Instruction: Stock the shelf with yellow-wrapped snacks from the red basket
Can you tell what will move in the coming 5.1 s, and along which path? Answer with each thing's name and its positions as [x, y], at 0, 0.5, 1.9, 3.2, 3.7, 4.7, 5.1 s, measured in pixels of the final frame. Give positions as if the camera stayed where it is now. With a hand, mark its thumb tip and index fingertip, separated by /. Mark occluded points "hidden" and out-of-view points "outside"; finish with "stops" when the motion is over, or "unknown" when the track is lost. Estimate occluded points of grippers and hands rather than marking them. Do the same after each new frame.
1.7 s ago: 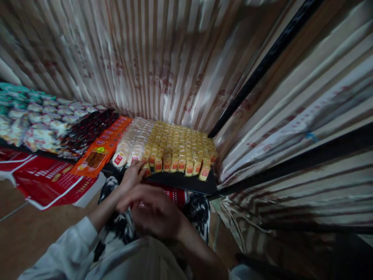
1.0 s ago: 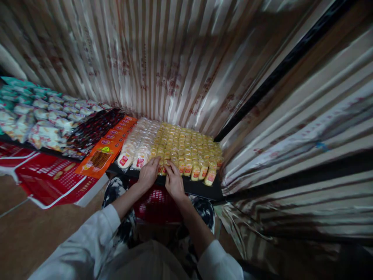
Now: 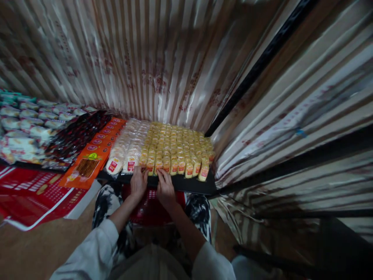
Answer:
yellow-wrapped snack with red label: [203, 173] [203, 173] [205, 172] [167, 169] stops
left hand: [146, 171]/[146, 169] [147, 171]/[142, 164] [164, 185]/[166, 173] [162, 188]/[167, 176] [163, 188]/[169, 176] [168, 193]/[177, 186] [169, 192]/[177, 187]
right hand: [162, 183]/[157, 170] [168, 187]/[163, 173] [205, 180]/[209, 173] [171, 177]/[170, 173] [176, 176]/[174, 174] [205, 171]/[210, 164] [207, 170]/[213, 166]

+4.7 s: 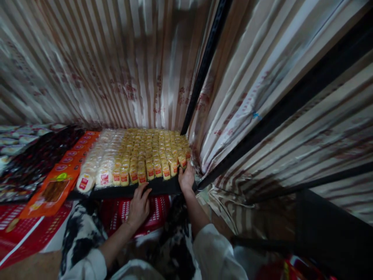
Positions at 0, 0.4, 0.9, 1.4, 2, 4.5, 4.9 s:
yellow-wrapped snack with red label: [183, 161] [185, 161] [157, 175] hidden hidden hidden hidden
yellow-wrapped snack with red label: hidden hidden [180, 157] [180, 168] [181, 165] hidden hidden
left hand: [145, 198]/[152, 190] [146, 198]/[153, 190] [144, 197]/[151, 189] [155, 192]/[162, 185] [178, 161]/[183, 159] [190, 150]/[190, 153] unknown
right hand: [182, 168]/[186, 161] [182, 168]/[188, 162] [155, 182]/[161, 173] [177, 174]/[183, 167] [180, 170]/[183, 164] stops

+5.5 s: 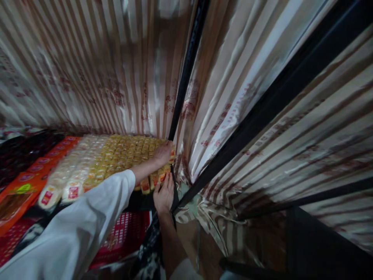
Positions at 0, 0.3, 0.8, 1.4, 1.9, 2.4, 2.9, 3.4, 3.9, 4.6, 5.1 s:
yellow-wrapped snack with red label: [171, 155] [163, 161] [134, 185] [134, 185] hidden hidden hidden hidden hidden hidden hidden
yellow-wrapped snack with red label: hidden hidden hidden hidden [170, 157] [170, 154] [170, 151] [171, 144] [147, 165] [124, 192] [125, 191]
left hand: [171, 151]/[173, 149] [162, 154]/[163, 153] [136, 185]/[138, 187] [134, 189]/[141, 186] [166, 157]/[169, 159] [173, 154]/[175, 157] [171, 157]/[173, 155] [171, 143]/[170, 140] [145, 161]/[147, 153] [125, 189]/[128, 181] [123, 189]/[124, 184]

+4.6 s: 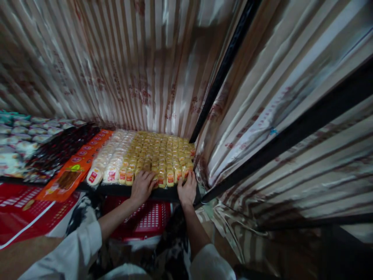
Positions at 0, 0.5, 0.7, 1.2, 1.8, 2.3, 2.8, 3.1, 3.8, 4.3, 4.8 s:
left hand: [156, 180]/[157, 173] [154, 180]/[154, 175] [154, 180]/[154, 176] [166, 187]/[171, 181] [171, 183]/[171, 174] [163, 180]/[167, 173] [163, 180]/[165, 173] [161, 177]/[164, 169] [158, 199]/[163, 189] [159, 197]/[165, 187] [161, 187]/[162, 174]

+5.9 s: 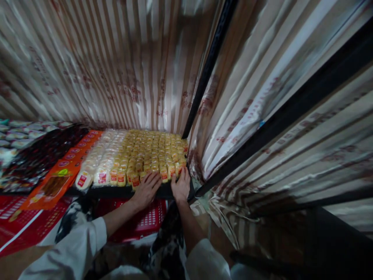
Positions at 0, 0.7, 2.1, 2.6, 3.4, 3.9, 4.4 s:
yellow-wrapped snack with red label: [185, 150] [185, 150] [186, 143] [175, 138] [119, 180] [121, 181] [123, 181]

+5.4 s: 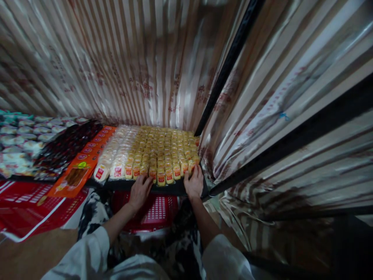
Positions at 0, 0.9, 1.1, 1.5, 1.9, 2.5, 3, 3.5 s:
yellow-wrapped snack with red label: [196, 142] [196, 142] [196, 142] [196, 142] [196, 142] [196, 142] [201, 136] [206, 130]
left hand: [151, 182]/[152, 179] [147, 185]/[151, 180] [144, 185]/[148, 180] [144, 182]/[147, 177] [161, 164]/[165, 161] [197, 140]/[199, 139] [198, 142]/[200, 141] [205, 133]/[209, 128]

